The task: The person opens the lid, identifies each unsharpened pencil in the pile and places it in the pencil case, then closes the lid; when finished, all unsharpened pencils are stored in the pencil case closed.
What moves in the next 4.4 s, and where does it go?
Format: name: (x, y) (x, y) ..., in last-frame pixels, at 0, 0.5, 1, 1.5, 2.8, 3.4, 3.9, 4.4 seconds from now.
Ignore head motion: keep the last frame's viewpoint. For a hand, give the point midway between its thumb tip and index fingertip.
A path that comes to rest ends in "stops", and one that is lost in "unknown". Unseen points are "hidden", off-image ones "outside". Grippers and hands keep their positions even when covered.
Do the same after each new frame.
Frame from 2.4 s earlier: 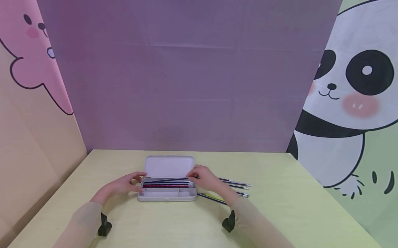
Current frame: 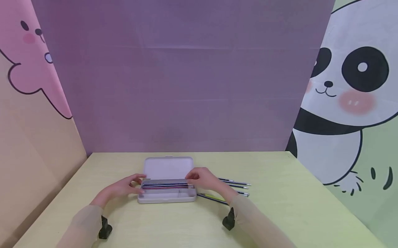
dark blue unsharpened pencil: (220, 202) (220, 202) (220, 202) (220, 202) (220, 202) (213, 197) (213, 190) (210, 184)
right hand: (195, 178) (205, 180) (218, 184) (229, 193) (243, 205) (244, 199) (241, 192) (233, 186)

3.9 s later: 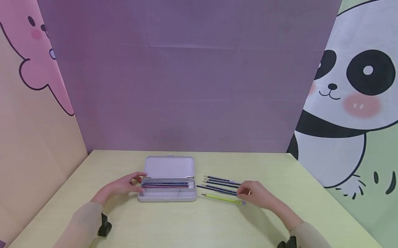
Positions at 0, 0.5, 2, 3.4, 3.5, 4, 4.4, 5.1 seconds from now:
dark blue unsharpened pencil: (223, 192) (213, 184) (171, 182) (168, 184) stops
right hand: (243, 193) (234, 187) (202, 180) (192, 180) (192, 177) (197, 167) (200, 159) (199, 159)

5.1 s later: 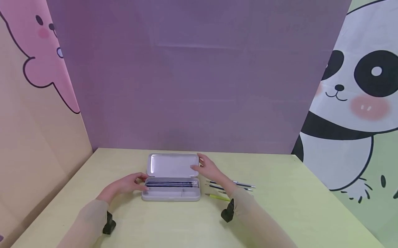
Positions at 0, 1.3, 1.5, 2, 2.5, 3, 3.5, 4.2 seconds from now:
right hand: (202, 158) (203, 175) (202, 179) (199, 186) stops

